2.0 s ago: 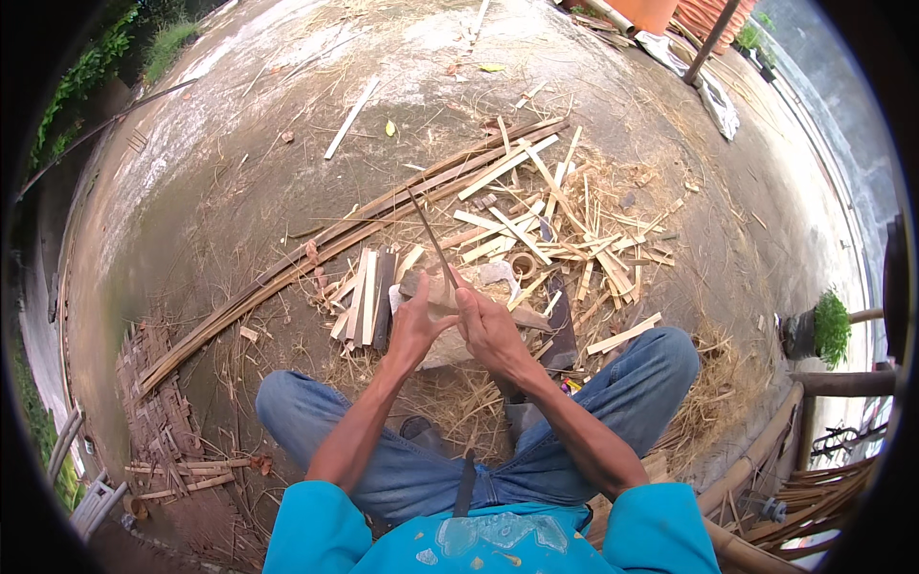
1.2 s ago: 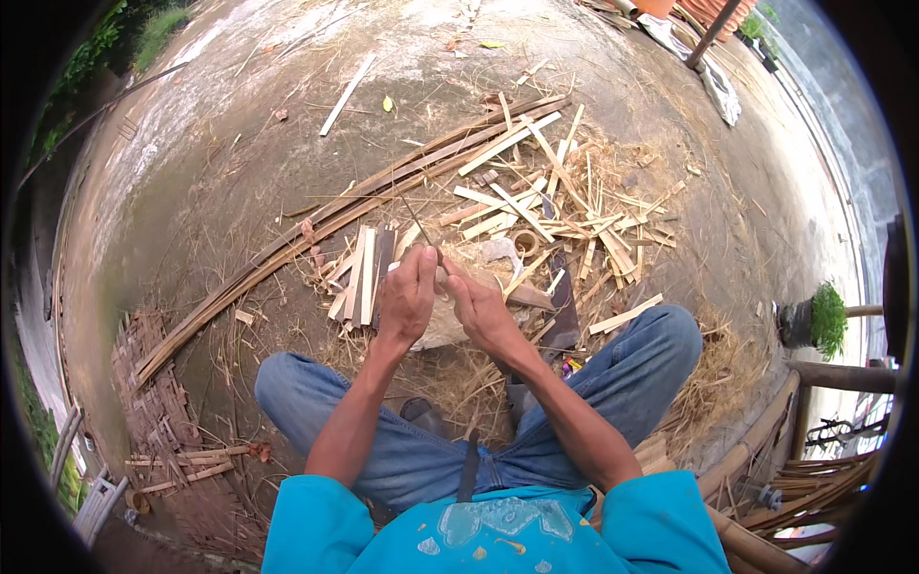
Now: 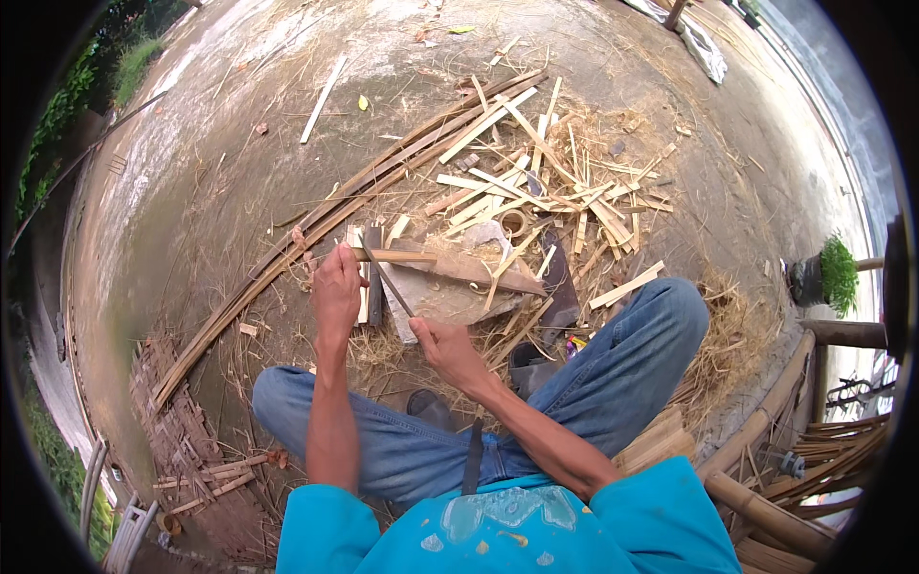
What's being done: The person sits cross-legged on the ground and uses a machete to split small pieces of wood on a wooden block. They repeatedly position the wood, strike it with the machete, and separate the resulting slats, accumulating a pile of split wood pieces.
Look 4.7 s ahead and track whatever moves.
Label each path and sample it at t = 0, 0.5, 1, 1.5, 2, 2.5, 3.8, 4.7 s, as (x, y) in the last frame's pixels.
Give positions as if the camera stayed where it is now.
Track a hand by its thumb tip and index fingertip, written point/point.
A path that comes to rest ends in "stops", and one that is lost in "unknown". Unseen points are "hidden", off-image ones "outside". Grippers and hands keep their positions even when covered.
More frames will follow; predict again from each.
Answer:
machete with wooden handle: (404, 304) (445, 294) (450, 303) (458, 280) (538, 193) (495, 207) (448, 287) (443, 297)
short bamboo slat with brown back: (391, 255) (388, 253) (390, 251) (386, 238) (415, 252) (421, 250) (394, 276) (383, 274)
left hand: (345, 244)/(354, 267) (350, 242)/(357, 262) (358, 235)/(365, 250) (396, 231)/(404, 227) (417, 251)/(426, 270) (418, 256)/(421, 256) (389, 282)/(386, 271) (352, 278)/(348, 280)
right hand: (416, 319)/(421, 335) (448, 305)/(445, 329) (446, 315)/(449, 335) (459, 294)/(453, 305) (522, 189)/(542, 229) (486, 210)/(482, 233) (453, 301)/(467, 311) (441, 306)/(447, 319)

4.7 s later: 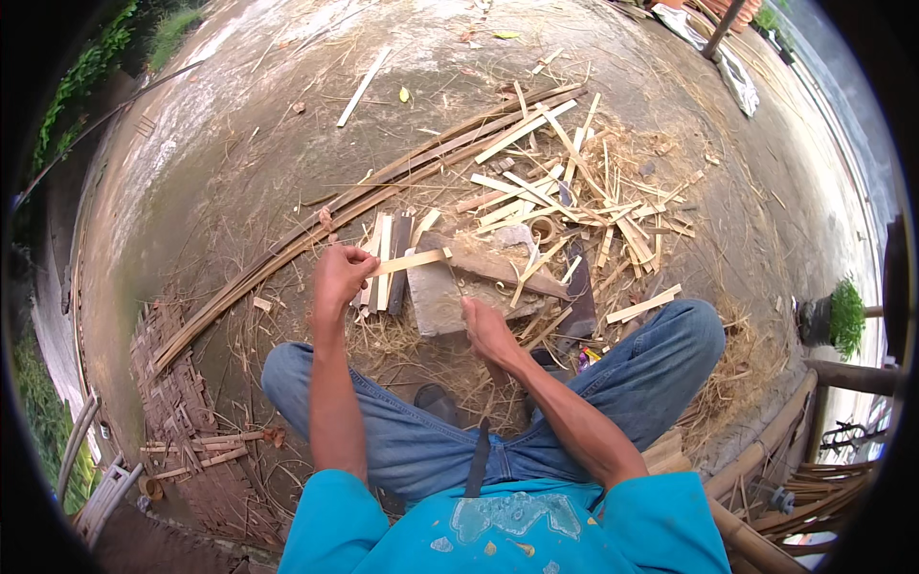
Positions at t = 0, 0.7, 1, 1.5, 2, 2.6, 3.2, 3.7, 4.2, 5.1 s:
machete with wooden handle: (461, 291) (441, 288) (457, 292) (480, 292) (478, 280) (471, 285) (482, 291) (505, 274) (589, 255) (637, 244)
short bamboo slat with brown back: (405, 263) (399, 247) (402, 247) (404, 250) (416, 282) (427, 275) hidden hidden hidden hidden
left hand: (374, 263)/(369, 265) (378, 232)/(371, 234) (387, 231)/(382, 235) (378, 213)/(379, 235) (376, 212)/(380, 249) (401, 227)/(400, 239) (267, 343)/(269, 345) (251, 287)/(249, 284) (451, 304)/(449, 287) (411, 534)/(406, 538)
right hand: (459, 299)/(463, 314) (454, 295)/(459, 311) (465, 295)/(465, 315) (483, 295)/(468, 319) (454, 298)/(460, 306) (453, 303)/(457, 308) (462, 300)/(464, 306) (488, 279)/(487, 285) (560, 258)/(563, 265) (643, 208)/(625, 204)

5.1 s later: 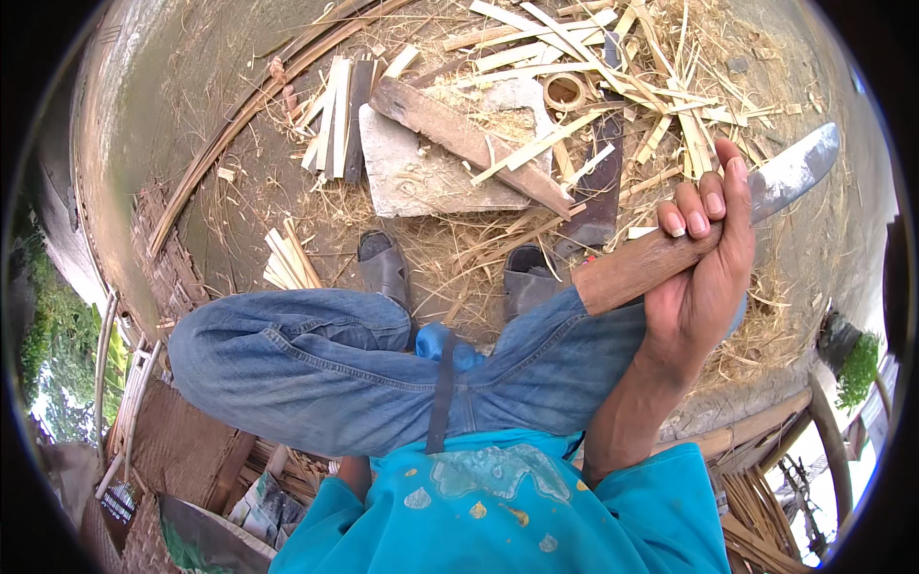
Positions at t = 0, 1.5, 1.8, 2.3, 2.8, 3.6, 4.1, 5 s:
machete with wooden handle: (711, 222) (654, 441) (638, 481) hidden hidden (698, 137) (693, 128) (440, 224)
left hand: (374, 409)/(371, 409) (354, 367)/(356, 350) (309, 339)/(305, 333) (336, 313)/(333, 308) (324, 317)/(327, 312) (181, 312)/(181, 293) (243, 293)/(244, 287) (353, 217)/(376, 195)
right hand: (747, 175)/(718, 140) (696, 435)/(693, 380) (670, 482)/(672, 438) (461, 328)/(472, 321) (462, 314)/(473, 305) (679, 142)/(683, 143) (681, 143)/(695, 136) (417, 265)/(413, 248)

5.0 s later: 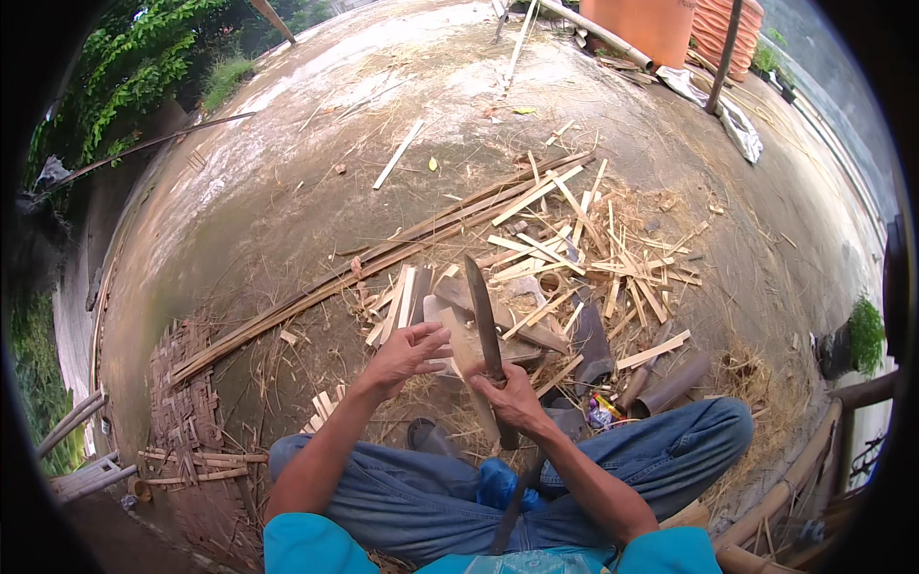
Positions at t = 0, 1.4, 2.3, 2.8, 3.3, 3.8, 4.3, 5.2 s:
machete with wooden handle: (491, 349) (487, 370) (445, 378) (468, 379) (447, 384) (464, 372) (480, 374) (503, 346)
short pale bamboo slat: (462, 359) (416, 331) (415, 332) (419, 327) (420, 326) (419, 327) (422, 325) (424, 355)
left hand: (443, 331)/(449, 334) (390, 318)/(396, 321) (389, 322)/(397, 346) (400, 318)/(405, 315) (407, 316)/(406, 324) (403, 316)/(409, 319) (413, 319)/(414, 313) (402, 367)/(408, 349)
right hand: (476, 378)/(471, 372) (492, 402)/(504, 389) (460, 397)/(465, 414) (476, 400)/(477, 413) (456, 395)/(454, 406) (470, 387)/(470, 407) (485, 383)/(476, 402) (501, 364)/(492, 371)

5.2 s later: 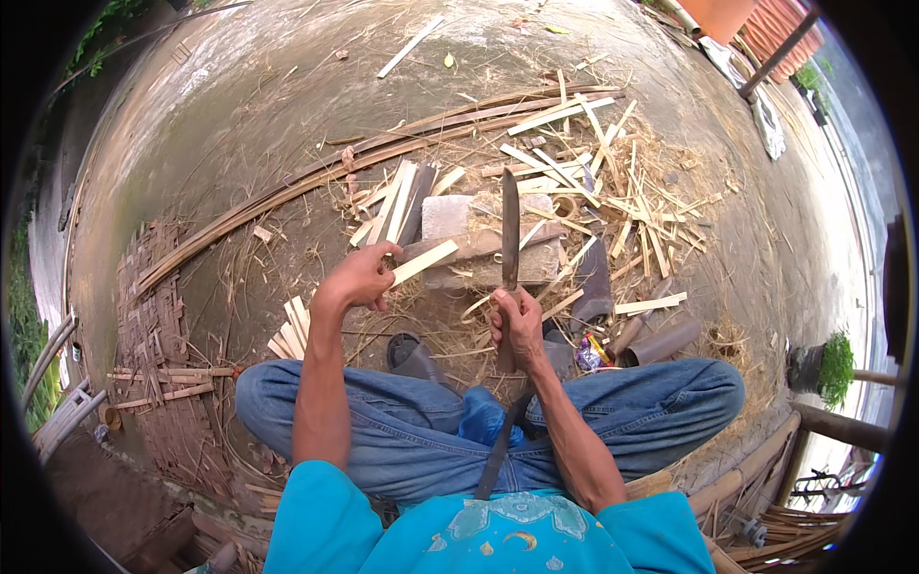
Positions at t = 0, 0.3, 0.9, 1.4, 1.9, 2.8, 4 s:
machete with wooden handle: (510, 265) (608, 148) (484, 276) (462, 298) (439, 305) (442, 312) (464, 308)
short pale bamboo slat: (416, 264) (403, 257) (405, 242) stops
left hand: (391, 276)/(398, 255) (370, 261)/(373, 235) (378, 229)/(371, 208) (382, 215)/(383, 226) (380, 220)/(386, 235) (375, 216)/(382, 234) (374, 219)/(388, 253)
right hand: (506, 286)/(492, 291) (524, 184)/(532, 168) (479, 309)/(493, 311) (459, 321)/(459, 334) (445, 326)/(448, 339) (452, 334)/(459, 345) (462, 328)/(471, 338)

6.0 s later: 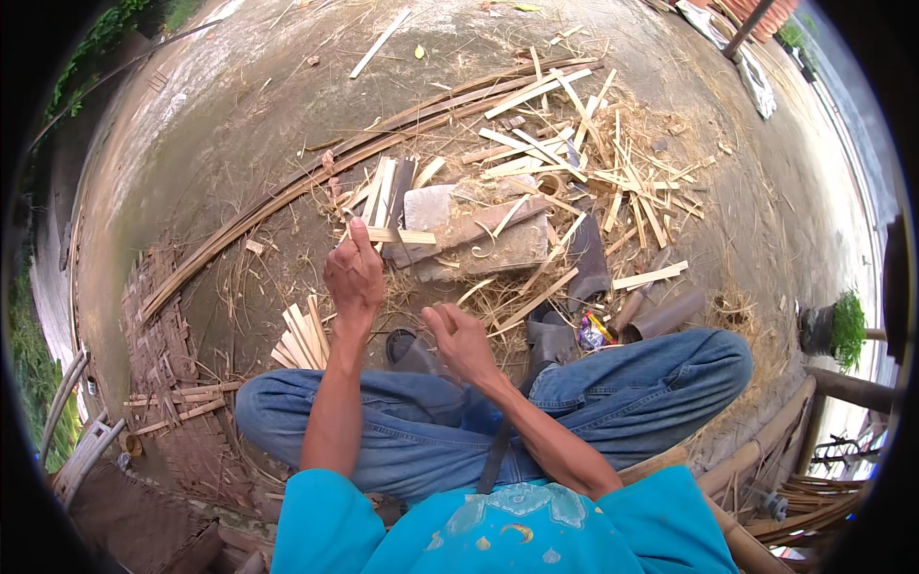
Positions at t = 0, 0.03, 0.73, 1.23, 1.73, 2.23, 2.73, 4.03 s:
machete with wooden handle: (419, 294) (418, 288) (437, 289) (443, 290) (453, 285) (423, 296) (430, 298) (445, 287)
right hand: (420, 308)/(433, 324) (420, 309)/(433, 324) (438, 307)/(451, 323) (443, 310)/(456, 322) (452, 304)/(462, 320) (429, 317)/(443, 330) (438, 320)/(450, 329) (454, 311)/(467, 325)

